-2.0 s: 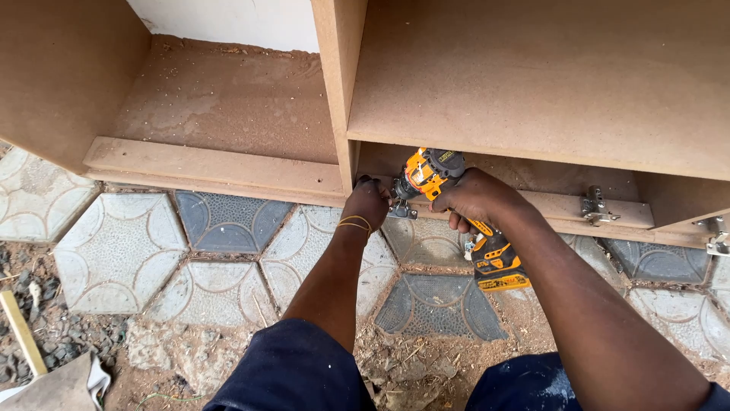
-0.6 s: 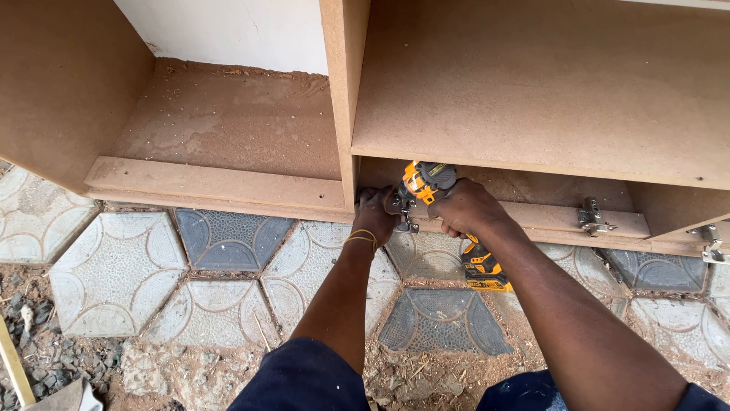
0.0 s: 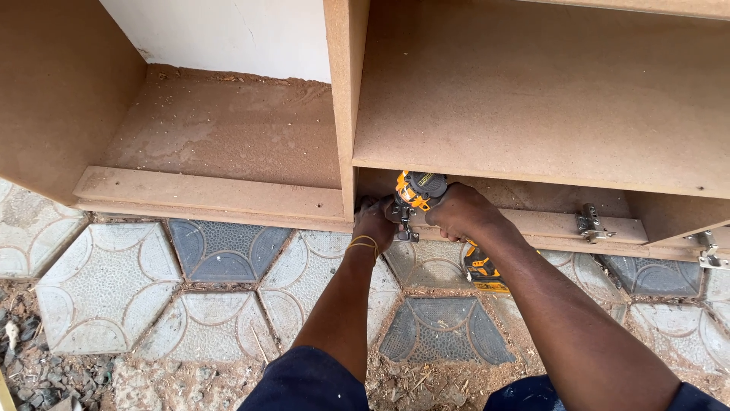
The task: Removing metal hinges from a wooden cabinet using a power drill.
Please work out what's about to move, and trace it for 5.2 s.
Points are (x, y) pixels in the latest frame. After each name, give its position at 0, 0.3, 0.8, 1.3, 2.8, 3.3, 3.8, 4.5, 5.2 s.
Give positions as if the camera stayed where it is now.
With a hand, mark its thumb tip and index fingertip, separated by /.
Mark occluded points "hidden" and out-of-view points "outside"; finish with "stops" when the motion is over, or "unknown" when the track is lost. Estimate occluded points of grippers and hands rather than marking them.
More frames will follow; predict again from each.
orange and black cordless drill: (449, 225) (457, 225) (456, 227) (454, 227) (454, 231) (457, 235) (466, 238) (467, 246) (476, 248)
silver metal cabinet hinge: (404, 225) (404, 225) (404, 225) (404, 225) (404, 225) (404, 225) (404, 225) (404, 225) (400, 239)
left hand: (405, 227)/(395, 200) (405, 228)/(396, 200) (404, 227)/(396, 198) (405, 228)/(395, 200) (402, 217)/(398, 204) (393, 212)/(395, 207) (380, 229)/(383, 229) (370, 249)/(368, 257) (377, 258)/(379, 254)
right hand: (438, 222)/(442, 227) (444, 222)/(453, 234) (443, 225)/(455, 236) (440, 223)/(451, 234) (428, 223)/(434, 228) (430, 231)/(436, 233) (441, 244)/(447, 243) (439, 260)/(459, 268) (457, 262)/(470, 269)

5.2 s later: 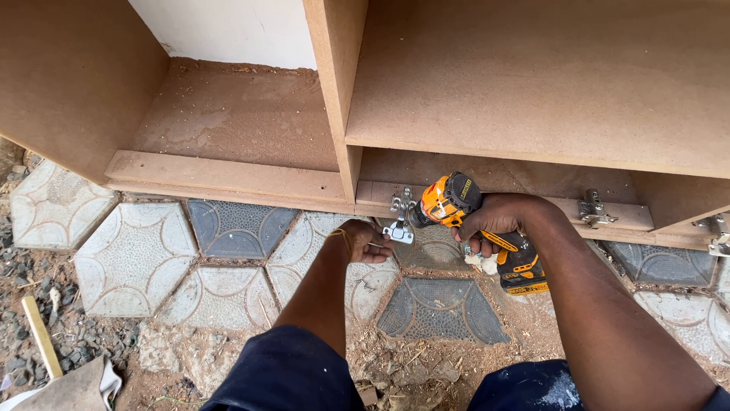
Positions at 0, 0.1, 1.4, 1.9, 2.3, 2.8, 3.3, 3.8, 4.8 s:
orange and black cordless drill: (477, 227) (477, 228) (618, 285) (658, 251) (649, 240) (643, 243) (641, 240) (641, 235) (638, 232)
silver metal cabinet hinge: (401, 216) (398, 225) (377, 268) stops
left hand: (384, 240)/(386, 237) (380, 247)/(382, 244) (475, 224)/(475, 228) (523, 211)/(521, 223) (513, 238)/(503, 236) (520, 216)/(526, 221) (520, 219)/(525, 220) (519, 225)/(522, 222) (552, 220)/(541, 192)
right hand: (457, 240)/(471, 248) (457, 243)/(471, 250) (587, 270)/(592, 288) (639, 235)/(637, 249) (630, 221)/(623, 229) (624, 231)/(618, 233) (624, 229)/(618, 234) (627, 233)/(623, 234) (621, 226)/(623, 235)

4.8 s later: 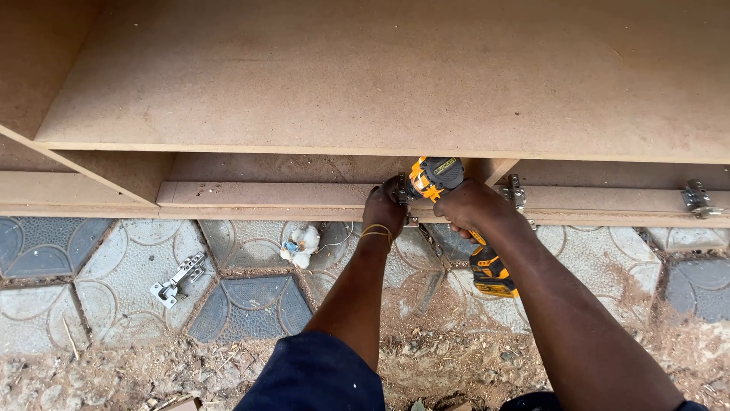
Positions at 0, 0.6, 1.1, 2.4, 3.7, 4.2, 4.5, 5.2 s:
left hand: (406, 211)/(397, 183) (406, 208)/(405, 188) (405, 200)/(408, 193) (375, 265)/(376, 261) (409, 211)/(402, 184) (406, 201)/(406, 189) (406, 196)/(407, 189) (404, 193)/(404, 188)

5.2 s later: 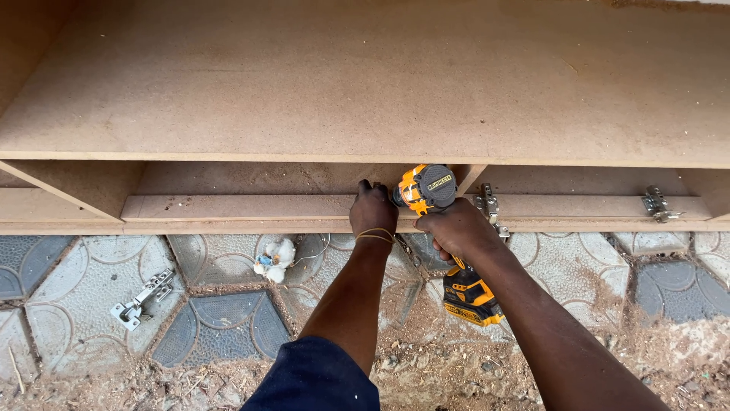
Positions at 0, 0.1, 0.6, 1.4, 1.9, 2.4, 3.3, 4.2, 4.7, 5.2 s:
orange and black cordless drill: (447, 237) (449, 236) (450, 237) (429, 233) (426, 235) (419, 225) (425, 232) (424, 234) (429, 233) (419, 230)
left hand: (384, 203)/(383, 198) (383, 201)/(384, 196) (385, 196)/(382, 194) (350, 240)/(347, 244) (370, 217)/(369, 200) (378, 221)/(374, 203) (371, 219)/(380, 204) (366, 213)/(368, 205) (341, 208)/(346, 207) (345, 273)/(338, 258)
right hand: (427, 229)/(429, 234) (427, 227)/(429, 233) (428, 227)/(431, 233) (407, 225)/(411, 228) (402, 227)/(406, 232) (401, 218)/(406, 225) (405, 221)/(410, 228) (401, 227)/(404, 229) (403, 220)/(407, 224) (396, 220)/(399, 223)

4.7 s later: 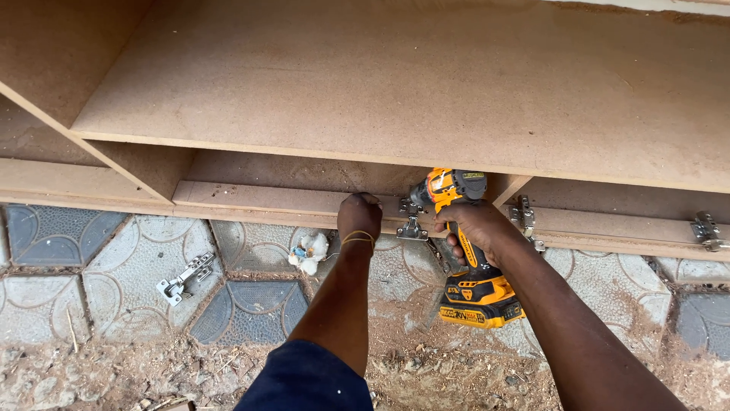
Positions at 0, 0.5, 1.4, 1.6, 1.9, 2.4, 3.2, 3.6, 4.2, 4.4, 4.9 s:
orange and black cordless drill: (465, 242) (455, 238) (450, 236) (450, 235) (453, 236) (456, 236) (463, 241) (467, 249) (510, 277) (540, 283) (609, 275)
silver metal cabinet hinge: (412, 217) (412, 217) (412, 217) (412, 217) (412, 217) (412, 217) (412, 217) (409, 221) (405, 297) stops
left hand: (375, 211)/(380, 210) (374, 274)/(367, 260) (399, 212)/(402, 204) (403, 212)/(403, 202) (400, 206)/(404, 200) (401, 204)/(407, 200) (375, 254)/(374, 250) (393, 244)/(389, 245) (369, 301)/(372, 306) (402, 279)/(403, 289) (517, 275)/(519, 248)
right hand: (441, 228)/(444, 231) (433, 227)/(435, 230) (431, 219)/(435, 230) (432, 218)/(435, 228) (432, 220)/(437, 227) (434, 225)/(435, 230) (442, 226)/(443, 232) (445, 237)/(447, 242) (477, 273)/(483, 275) (514, 282)/(518, 280) (585, 259)/(584, 265)

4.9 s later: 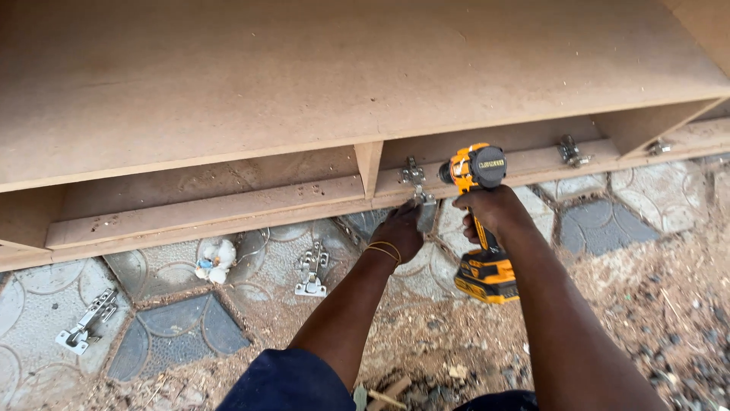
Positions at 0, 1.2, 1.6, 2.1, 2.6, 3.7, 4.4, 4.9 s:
orange and black cordless drill: (480, 217) (488, 204) (469, 203) (467, 200) (467, 198) (465, 202) (471, 205) (471, 205)
left hand: (418, 235)/(418, 211) (400, 205)/(387, 188) (399, 215)/(383, 195) (395, 213)/(391, 199) (398, 213)/(396, 199) (403, 211)/(402, 198) (408, 203)/(401, 186) (400, 193)/(401, 189)
right hand: (459, 209)/(462, 213) (465, 195)/(469, 203) (447, 195)/(448, 199) (448, 194)/(448, 195) (450, 193)/(450, 195) (440, 200)/(448, 205) (449, 198)/(454, 202) (448, 201)/(453, 205)

